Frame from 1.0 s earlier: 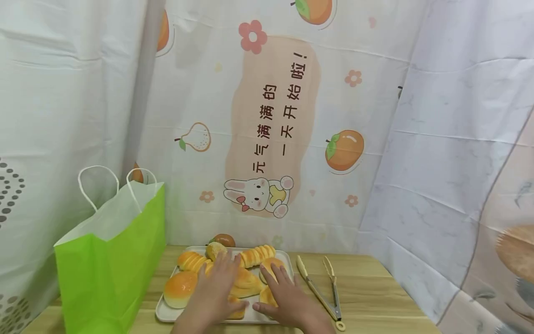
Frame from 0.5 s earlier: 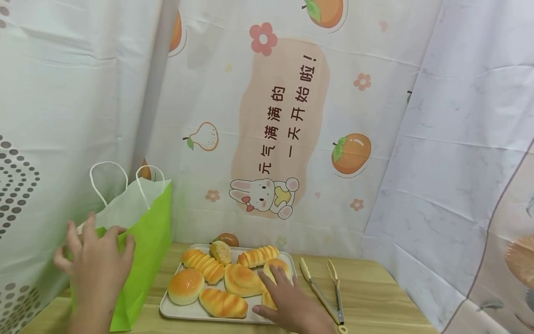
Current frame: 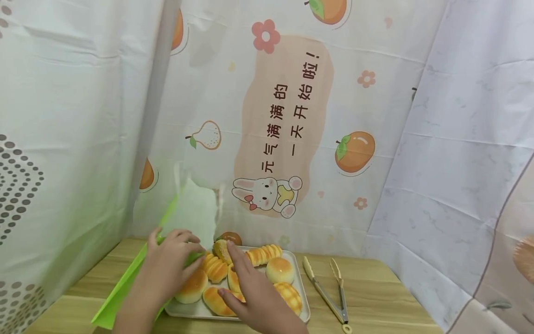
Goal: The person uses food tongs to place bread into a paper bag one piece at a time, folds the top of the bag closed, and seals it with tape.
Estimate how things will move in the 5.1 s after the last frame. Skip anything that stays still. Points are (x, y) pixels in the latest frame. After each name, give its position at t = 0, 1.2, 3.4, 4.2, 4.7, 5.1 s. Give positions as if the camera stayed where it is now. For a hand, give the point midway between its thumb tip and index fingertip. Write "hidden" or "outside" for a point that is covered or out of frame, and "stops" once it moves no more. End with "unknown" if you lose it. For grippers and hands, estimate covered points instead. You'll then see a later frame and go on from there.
green paper bag: (163, 246) (177, 249) (167, 252) (170, 253) stops
food tongs with cream tips: (331, 294) (331, 294) (329, 293) (308, 304) stops
left hand: (206, 260) (181, 244) (176, 235) stops
right hand: (225, 269) (210, 287) (340, 309) (322, 316) (318, 321) (325, 314)

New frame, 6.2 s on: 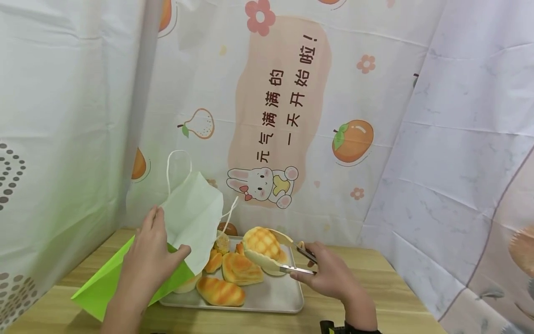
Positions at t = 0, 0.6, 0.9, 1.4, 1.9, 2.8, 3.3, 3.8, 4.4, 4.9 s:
food tongs with cream tips: (286, 262) (288, 261) (288, 260) (288, 261) (288, 261) (288, 261) (289, 261) (290, 262) (284, 257) (263, 250)
crosshatched round bun: (262, 245) (264, 243) (264, 243) (263, 243) (263, 244) (264, 244) (264, 244) (265, 244) (258, 237) (232, 226)
right hand: (299, 263) (302, 263) (302, 263) (301, 264) (301, 266) (302, 267) (303, 269) (303, 268) (299, 259) (276, 255)

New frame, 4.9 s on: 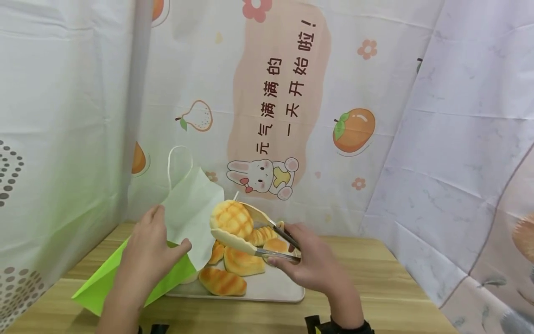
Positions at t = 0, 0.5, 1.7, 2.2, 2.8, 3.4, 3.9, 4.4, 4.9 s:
green paper bag: (165, 239) (152, 245) (150, 246) (156, 244) (153, 244) (149, 244) (146, 240) (153, 239) (161, 241)
food tongs with cream tips: (263, 243) (210, 240) (187, 235) (195, 231) (189, 223) (182, 220) (266, 226) (289, 261) (292, 259)
crosshatched round bun: (232, 220) (188, 227) (173, 236) hidden hidden hidden hidden hidden hidden
left hand: (177, 227) (178, 226) (171, 223) (163, 217) (140, 217) (124, 239) (131, 227) (140, 222) (143, 219)
right hand: (276, 247) (224, 243) (204, 251) (203, 244) (200, 224) (194, 217) (276, 230) (300, 276) (300, 271)

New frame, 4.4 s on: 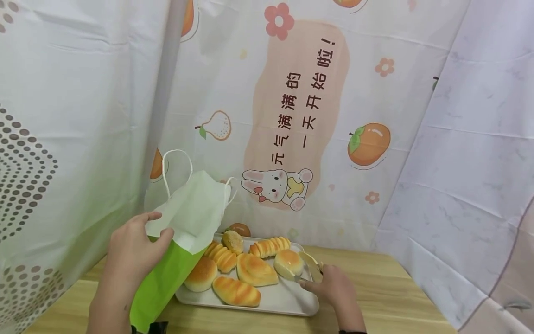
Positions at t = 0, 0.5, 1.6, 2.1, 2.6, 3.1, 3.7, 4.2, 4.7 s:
green paper bag: (177, 243) (184, 245) (191, 245) stops
food tongs with cream tips: (304, 272) (307, 269) (315, 248) (316, 249) (316, 249) (315, 248) (312, 246) stops
smooth glossy round bun: (289, 263) (293, 259) (302, 230) (306, 229) (307, 230) (305, 229) (303, 226) stops
left hand: (165, 226) (168, 223) (183, 223) (187, 223) (191, 225) (193, 226) stops
right hand: (315, 287) (315, 282) (329, 254) (330, 254) (329, 254) (328, 253) (327, 250) stops

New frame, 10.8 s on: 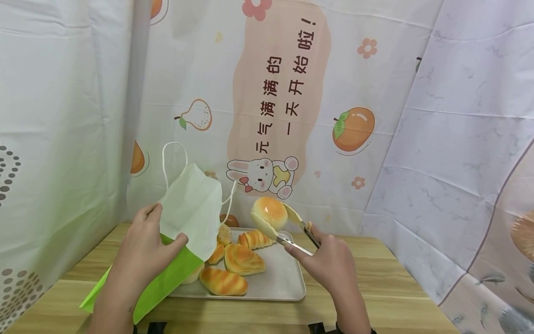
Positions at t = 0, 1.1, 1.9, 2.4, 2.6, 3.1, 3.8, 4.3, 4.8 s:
green paper bag: (167, 239) (167, 243) (158, 250) (158, 248) (160, 245) stops
food tongs with cream tips: (290, 235) (233, 247) (199, 241) (199, 234) (204, 237) (272, 237) (265, 264) (270, 265) (276, 264)
smooth glossy round bun: (269, 213) (205, 221) (178, 242) hidden hidden hidden hidden hidden hidden
right hand: (304, 236) (246, 248) (212, 256) (204, 251) (214, 243) (287, 238) (274, 272) (280, 277) (287, 275)

